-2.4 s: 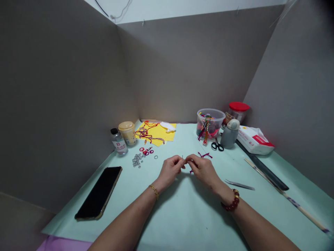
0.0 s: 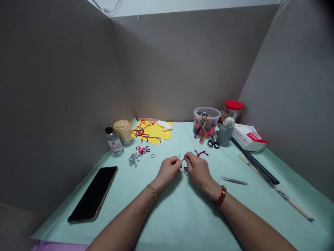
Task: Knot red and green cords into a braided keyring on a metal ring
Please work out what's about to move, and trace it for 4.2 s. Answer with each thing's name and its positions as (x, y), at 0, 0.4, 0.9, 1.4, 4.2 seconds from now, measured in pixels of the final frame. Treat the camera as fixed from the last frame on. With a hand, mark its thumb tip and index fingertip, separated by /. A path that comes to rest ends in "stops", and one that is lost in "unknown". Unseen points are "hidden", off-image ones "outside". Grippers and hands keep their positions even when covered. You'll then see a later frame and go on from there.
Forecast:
dark red cord: (183, 162) (181, 161) (179, 160) (184, 163) (144, 143)
left hand: (180, 164)/(181, 169) (178, 161)/(179, 166) (173, 160)/(172, 165) (172, 156)/(171, 161) (206, 177)/(205, 181)
right hand: (187, 159)/(184, 161) (185, 159)/(183, 161) (185, 155)/(185, 156) (195, 154)/(191, 155) (172, 176)/(175, 176)

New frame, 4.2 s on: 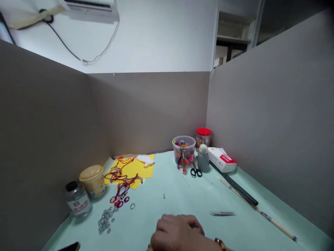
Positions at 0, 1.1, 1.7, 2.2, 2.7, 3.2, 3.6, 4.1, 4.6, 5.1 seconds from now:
clear plastic tub of colorful yarn: (184, 150) (178, 160) (187, 171) (192, 178) (197, 186) (198, 188) (199, 188) (198, 187) stops
short green cord: hidden hidden hidden hidden hidden hidden hidden (180, 156) (189, 154) (201, 151)
left hand: (200, 223)/(200, 229) (202, 240)/(208, 239) (203, 241)/(208, 240) (206, 248)/(209, 247) outside (191, 190)/(194, 193) (187, 177)/(186, 181) (175, 149)/(174, 153) (192, 184)/(187, 189) (194, 144)/(195, 149)
right hand: (160, 239)/(164, 237) (185, 158)/(188, 160) (198, 173)/(200, 171) unknown

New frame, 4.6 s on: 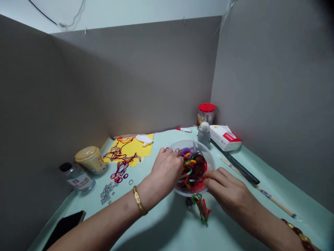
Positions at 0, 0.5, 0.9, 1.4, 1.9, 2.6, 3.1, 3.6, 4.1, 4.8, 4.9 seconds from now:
short green cord: (166, 139) (179, 136) (177, 129) (137, 74) (110, 186) (116, 193) (119, 192) (123, 190) stops
long green cord: hidden hidden hidden (163, 168) (163, 168) (163, 168) (164, 171) (165, 174) (162, 144) hidden hidden
left hand: (184, 165)/(178, 170) (183, 122)/(185, 129) (179, 108)/(182, 115) unknown

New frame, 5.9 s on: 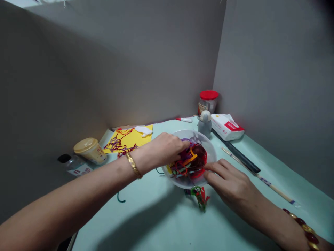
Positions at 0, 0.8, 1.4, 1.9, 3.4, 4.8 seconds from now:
clear plastic tub of colorful yarn: (189, 160) (190, 160) (189, 159) (189, 160) (190, 163) (183, 172)
left hand: (179, 152)/(181, 150) (189, 164)/(184, 162) (180, 147)/(180, 148) (178, 141)/(177, 142) (186, 152)/(182, 153) (168, 175)/(176, 175)
right hand: (214, 177)/(207, 185) (214, 177)/(208, 186) (214, 177)/(208, 186) (214, 178)/(209, 187) (214, 179)/(208, 188) (210, 186)/(204, 193)

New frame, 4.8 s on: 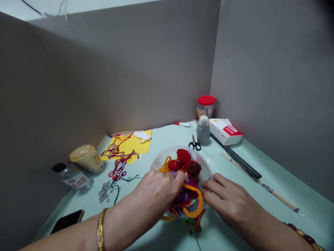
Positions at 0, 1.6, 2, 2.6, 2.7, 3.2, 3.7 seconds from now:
clear plastic tub of colorful yarn: (182, 181) (185, 179) (185, 178) (186, 165) (186, 163) (179, 132) (176, 127)
long green cord: hidden (155, 161) (158, 161) (148, 166) (143, 172) (119, 223) (136, 222)
red yarn ball: (183, 158) hidden hidden (168, 121) (160, 122) (113, 175) (142, 191)
left hand: (167, 184)/(175, 184) (184, 161)/(186, 157) (188, 161)/(189, 165) (166, 120)/(161, 125) (157, 120)/(152, 126) (101, 181)/(104, 183) (135, 193)/(139, 199)
right hand: (210, 196)/(204, 203) (210, 194)/(209, 206) (208, 191)/(209, 204) (208, 179)/(206, 187) (207, 177)/(205, 185) (190, 138)/(191, 142) (181, 125)/(181, 127)

